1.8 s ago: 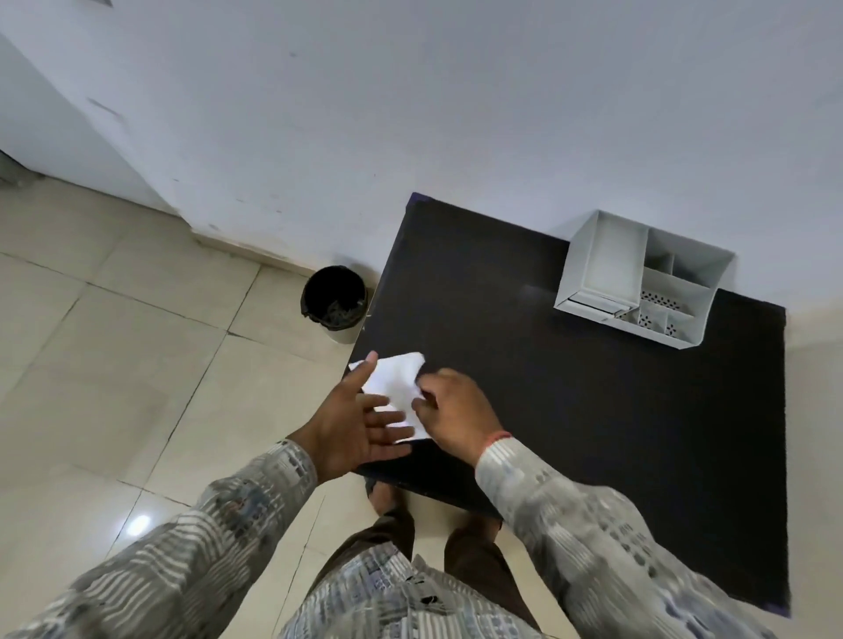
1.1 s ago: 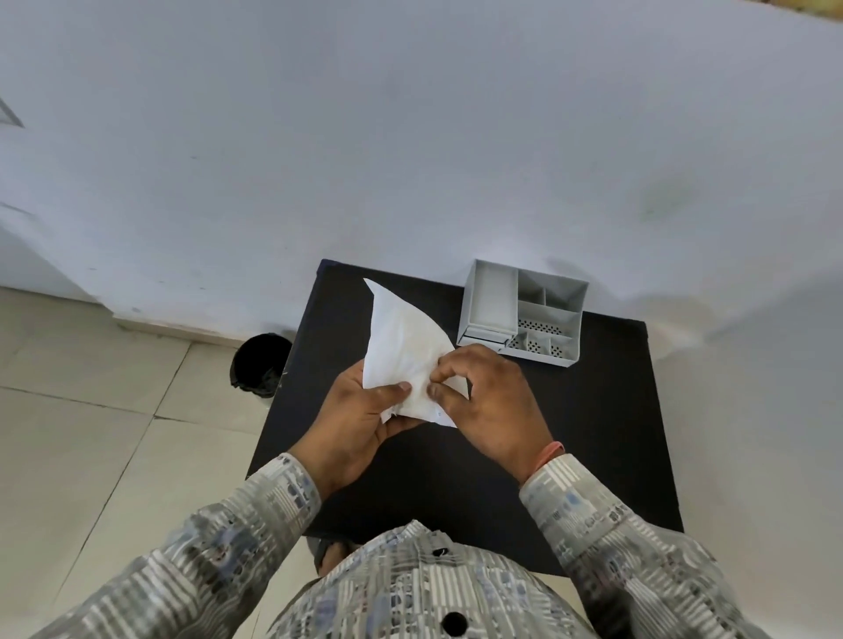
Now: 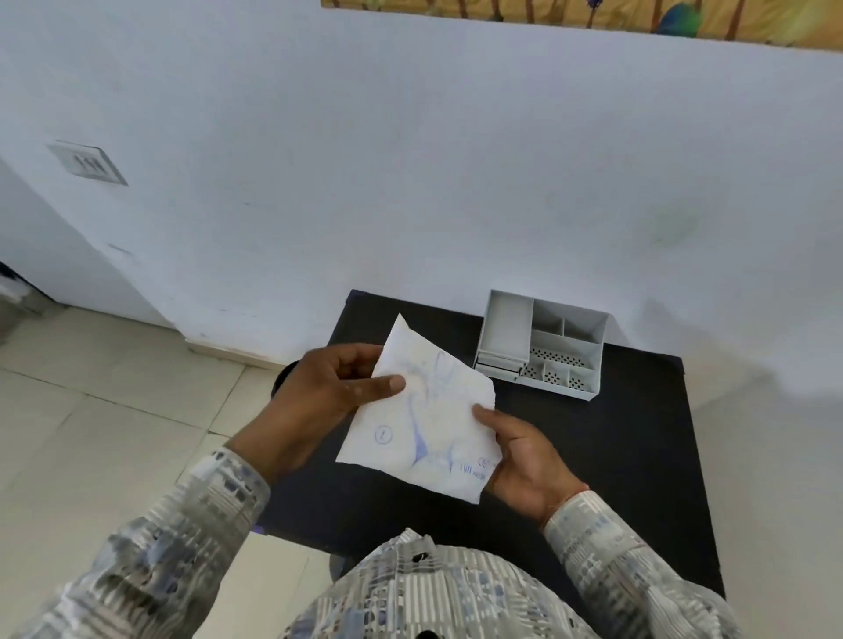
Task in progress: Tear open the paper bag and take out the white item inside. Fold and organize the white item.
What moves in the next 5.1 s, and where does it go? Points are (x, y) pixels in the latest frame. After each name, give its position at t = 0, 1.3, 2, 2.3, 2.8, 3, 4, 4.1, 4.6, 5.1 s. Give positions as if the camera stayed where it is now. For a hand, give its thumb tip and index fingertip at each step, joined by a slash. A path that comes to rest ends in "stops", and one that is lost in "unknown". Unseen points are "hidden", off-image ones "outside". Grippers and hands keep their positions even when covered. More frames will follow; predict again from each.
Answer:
white paper bag with blue print: (421, 415) (349, 439) (338, 466) (321, 467) (324, 475) (338, 468) (343, 456) stops
soft white pad: hidden hidden (404, 481) (394, 493) (423, 494) (446, 479) (474, 418) (489, 430) (514, 419) (555, 436)
left hand: (393, 379)/(389, 369) (321, 424)/(322, 418) (322, 447)/(320, 440) (318, 458)/(300, 449) (301, 467)/(293, 460) (311, 459)/(297, 438) (468, 461)/(467, 443) (486, 475)/(483, 453) (523, 454)/(518, 443) (514, 354)/(518, 359)
right hand: (466, 415)/(445, 409) (394, 437)/(378, 439) (392, 470)/(389, 467) (405, 489)/(411, 484) (446, 490)/(450, 485) (473, 475)/(477, 467) (490, 427)/(496, 407) (511, 420)/(519, 400) (525, 441)/(517, 424) (577, 465)/(567, 447)

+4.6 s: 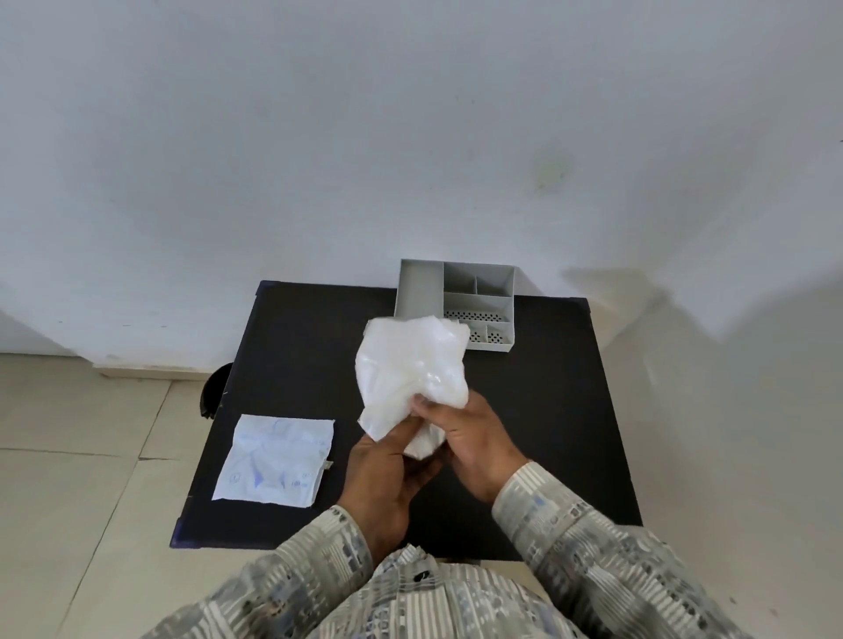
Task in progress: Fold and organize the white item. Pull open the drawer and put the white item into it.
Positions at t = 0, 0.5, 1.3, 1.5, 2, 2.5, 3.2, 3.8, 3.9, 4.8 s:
soft white pad: (411, 378) (447, 387) (421, 372) (416, 375) (388, 341) (382, 360) (413, 362) (428, 379) (432, 378) (462, 376)
left hand: (421, 410)/(420, 401) (393, 314)/(402, 319) (412, 372)/(410, 360) (422, 399)/(410, 369) (389, 354)/(385, 342) (360, 328)/(367, 322) (407, 401)/(415, 370) (430, 404)/(425, 398) (427, 376)/(421, 390) (413, 331)/(419, 333)
right hand: (421, 397)/(415, 383) (471, 410)/(462, 395) (425, 370)/(429, 346) (421, 348)/(422, 347) (394, 365)/(393, 360) (415, 384)/(413, 365) (422, 384)/(432, 368) (422, 410)/(418, 394) (433, 408)/(427, 387) (460, 403)/(458, 390)

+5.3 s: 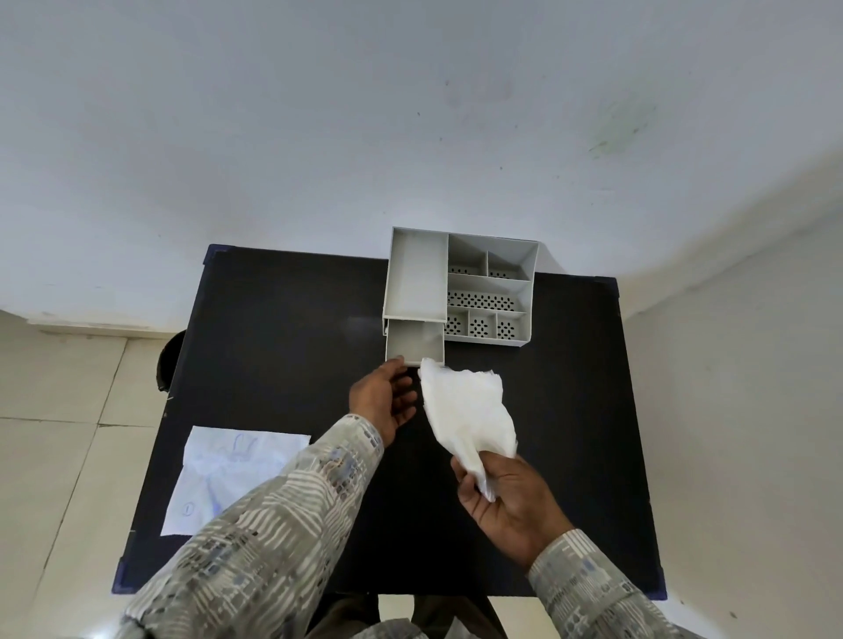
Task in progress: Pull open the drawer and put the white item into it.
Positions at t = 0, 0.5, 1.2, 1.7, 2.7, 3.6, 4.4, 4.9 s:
soft white pad: (469, 418) (457, 413) (444, 398) (399, 382) (414, 364) (412, 359) (409, 357) (409, 349)
left hand: (406, 361)/(413, 371) (398, 391)/(407, 399) (389, 392)/(398, 413) (382, 396)/(364, 360) (385, 383)/(392, 376) (379, 379)/(382, 348) (397, 383)/(397, 348) (390, 408)/(402, 364)
right hand: (467, 455)/(464, 432) (455, 450)/(451, 427) (441, 436)/(439, 414) (422, 415)/(434, 369) (435, 389)/(421, 369) (417, 370)/(426, 344) (422, 365)/(429, 329) (424, 412)/(416, 375)

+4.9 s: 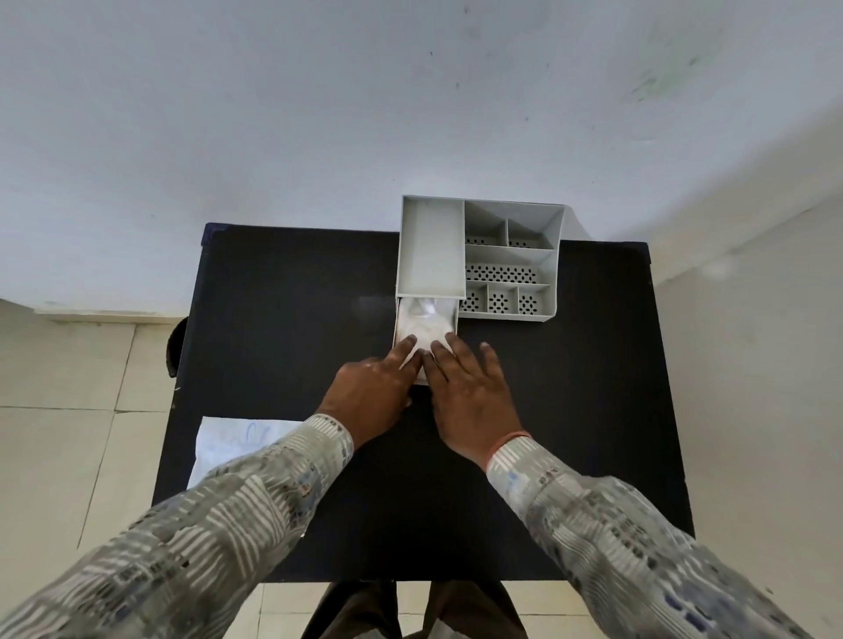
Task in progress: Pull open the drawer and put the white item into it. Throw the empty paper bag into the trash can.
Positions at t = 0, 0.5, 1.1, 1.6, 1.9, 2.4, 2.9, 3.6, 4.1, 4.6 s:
white paper bag with blue print: (234, 445) (234, 445) (234, 445) (234, 445) (234, 445) (234, 445) (214, 500) outside hidden hidden
soft white pad: (425, 329) (428, 327) (433, 314) (429, 307) hidden hidden hidden hidden hidden hidden
small grey organizer drawer: (427, 339) (428, 334) (429, 320) (429, 312) stops
left hand: (408, 394)/(419, 346) (410, 376)/(424, 331) (410, 344)/(420, 312) (399, 334)/(413, 311) (402, 353)/(413, 316) (413, 350)/(417, 325) (259, 446)/(244, 426) (227, 475)/(227, 440) (111, 561)/(122, 561) outside
right hand: (445, 397)/(435, 357) (450, 378)/(438, 338) (454, 358)/(432, 311) (448, 356)/(430, 314) (444, 328)/(435, 309) (434, 342)/(437, 319) (317, 448)/(343, 438) (213, 459)/(200, 466) outside/(101, 553) outside

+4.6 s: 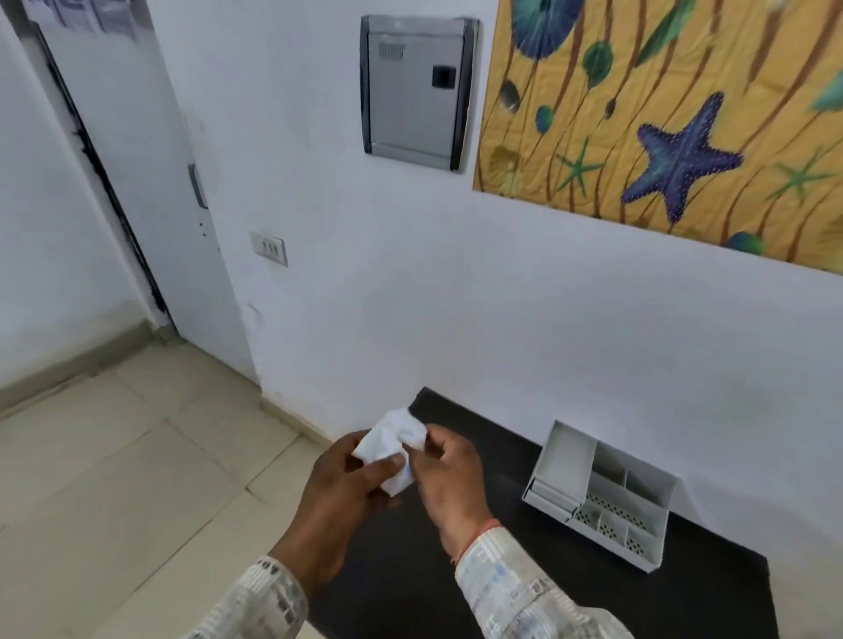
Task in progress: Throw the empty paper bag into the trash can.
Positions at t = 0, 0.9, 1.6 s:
white paper bag with blue print: (393, 448) (209, 342) (307, 342)
left hand: (394, 456)/(390, 436) (230, 357)/(235, 348) (294, 359)/(297, 360)
right hand: (399, 445)/(393, 436) (224, 360)/(240, 343) (318, 370)/(316, 369)

